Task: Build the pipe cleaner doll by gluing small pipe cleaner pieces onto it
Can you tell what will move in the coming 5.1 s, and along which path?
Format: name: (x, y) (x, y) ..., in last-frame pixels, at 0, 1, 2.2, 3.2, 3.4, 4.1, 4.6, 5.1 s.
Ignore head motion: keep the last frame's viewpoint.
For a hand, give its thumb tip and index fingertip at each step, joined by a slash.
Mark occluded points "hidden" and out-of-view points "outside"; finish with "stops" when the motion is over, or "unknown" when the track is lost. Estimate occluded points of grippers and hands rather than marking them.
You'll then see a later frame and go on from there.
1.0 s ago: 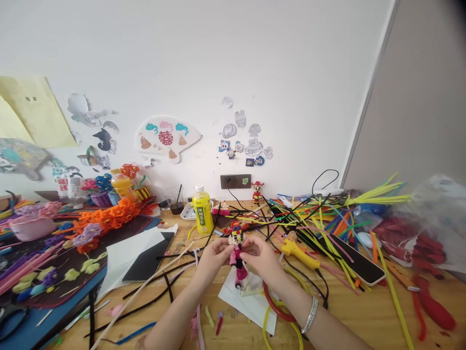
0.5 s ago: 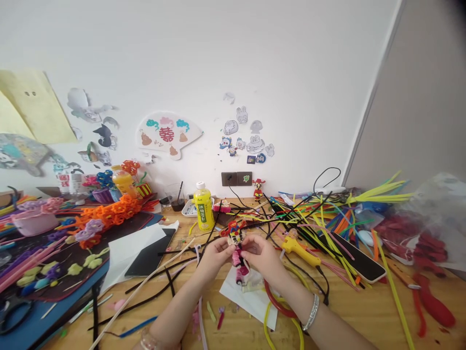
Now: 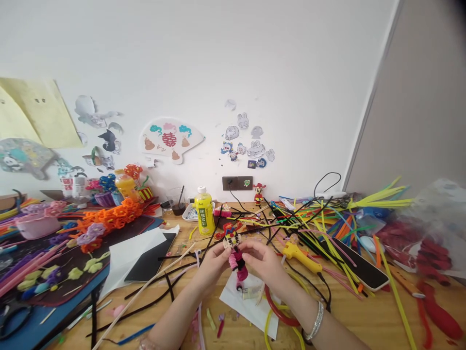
pink and black pipe cleaner doll: (237, 259) (235, 262) (227, 259) (226, 252) (229, 256) (224, 252) (226, 247) (218, 247)
small pink pipe cleaner piece: (233, 261) (249, 259) (229, 276) stops
yellow hot glue gun: (299, 255) (299, 255) (293, 250) (295, 240) (295, 237) (292, 253) (295, 255) (295, 255)
left hand: (233, 248)/(233, 255) (250, 254)/(244, 257) (237, 265)/(228, 264) (228, 240)/(231, 248) (231, 243)/(230, 247) (229, 239)/(228, 243) (228, 238)/(228, 234) (214, 235)/(216, 225)
right hand: (242, 255)/(238, 248) (255, 267)/(247, 264) (296, 255)/(295, 252) (292, 245)/(296, 246) (292, 243)/(296, 242) (296, 254)/(294, 249) (220, 271)/(221, 260) (215, 262)/(214, 259)

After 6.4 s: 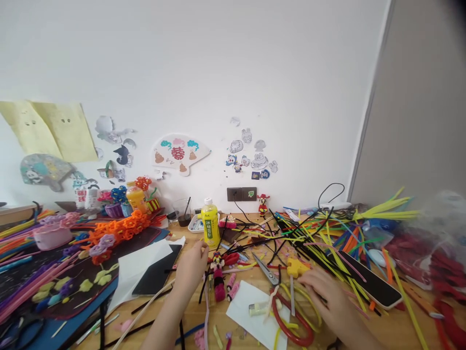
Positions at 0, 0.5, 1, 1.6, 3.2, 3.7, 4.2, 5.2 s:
yellow pipe cleaner: hidden hidden hidden hidden hidden (327, 231) (318, 218) (308, 230)
right hand: (308, 288)/(298, 286) (317, 301)/(303, 299) (335, 281)/(323, 265) (337, 269)/(336, 258) (309, 235)/(310, 232) (328, 231)/(329, 228) (324, 220)/(321, 217) (277, 236)/(275, 241)

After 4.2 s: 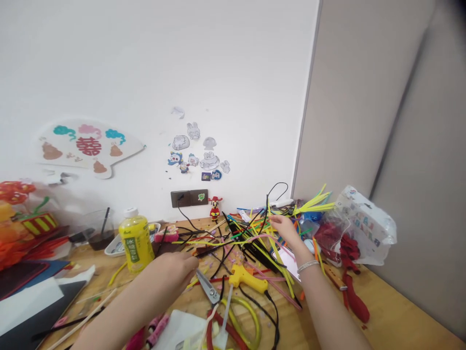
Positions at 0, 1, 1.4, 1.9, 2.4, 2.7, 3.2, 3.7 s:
yellow pipe cleaner: (265, 219) (244, 240) (252, 240) (255, 240) (256, 238) stops
black smartphone: (47, 311) (47, 311) (35, 322) (44, 319) (46, 323) (46, 325) (64, 307) (45, 324)
left hand: (193, 269)/(190, 281) (202, 245)/(215, 240) (71, 298)/(64, 304) (64, 324)/(57, 315) unknown
right hand: (269, 221)/(267, 217) (214, 250)/(213, 257) (243, 230)/(242, 236) (247, 229)/(245, 232) (249, 228)/(248, 232) stops

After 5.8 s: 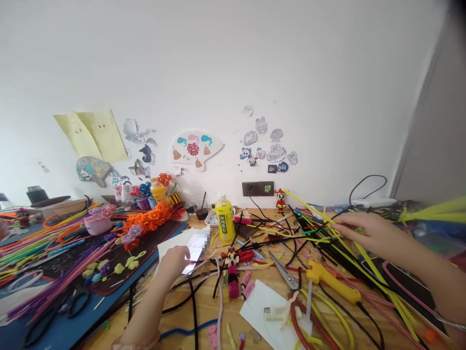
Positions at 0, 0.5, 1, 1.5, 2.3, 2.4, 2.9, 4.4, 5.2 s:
yellow pipe cleaner: (337, 234) (318, 234) (301, 239) (296, 221) (310, 269) (309, 268) (320, 216) (423, 273) (423, 273)
left hand: (188, 262)/(189, 260) (282, 227)/(280, 226) (261, 203)/(264, 209) (224, 192)/(223, 196) (291, 222)/(289, 222) (294, 224)/(293, 227) (264, 211)/(261, 219) unknown
right hand: (334, 225)/(329, 230) (316, 233)/(312, 239) (304, 243)/(304, 252) (325, 229)/(322, 236) (305, 224)/(302, 221) (301, 229)/(303, 234) (386, 190)/(376, 197) (358, 239)/(358, 234) (387, 208)/(386, 210)

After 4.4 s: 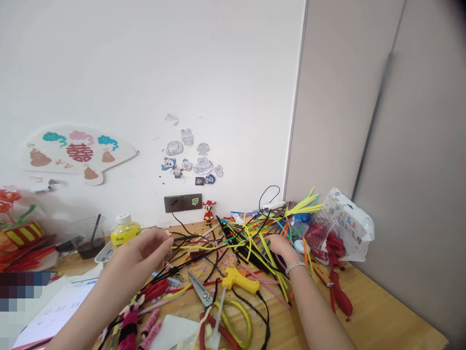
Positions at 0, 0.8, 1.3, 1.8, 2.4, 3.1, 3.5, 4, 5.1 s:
blue pipe cleaner: hidden (276, 215) (241, 204) (157, 237) (134, 228) (143, 240) (163, 223) (142, 238) (242, 208)
right hand: (264, 240)/(265, 235) (278, 212)/(278, 214) (259, 204)/(257, 204) (218, 238)/(211, 235) (223, 241)/(214, 240) (214, 244)/(209, 241) (217, 239)/(212, 245) (216, 244)/(215, 258) (208, 241)/(210, 245)

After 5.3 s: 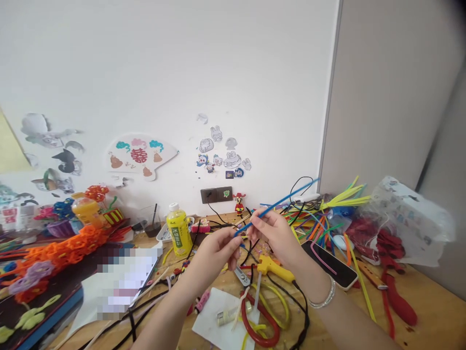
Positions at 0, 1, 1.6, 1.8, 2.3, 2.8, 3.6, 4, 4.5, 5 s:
blue pipe cleaner: (272, 206) (240, 235) (237, 231) (236, 231) (235, 231) (233, 235) (229, 235) (230, 235) stops
left hand: (245, 238)/(240, 249) (240, 242)/(243, 244) (238, 236)/(242, 239) (238, 235)/(242, 236) (237, 236)/(241, 240) (231, 235)/(242, 237) (228, 237)/(237, 243) (228, 234)/(233, 249) (230, 232)/(233, 257) (232, 236)/(240, 242)
right hand: (251, 217)/(251, 224) (245, 229)/(240, 235) (246, 234)/(237, 232) (245, 235)/(235, 232) (244, 235)/(235, 234) (242, 238)/(234, 238) (236, 244)/(230, 248) (237, 243)/(230, 247) (241, 242)/(236, 252) (240, 240)/(234, 245)

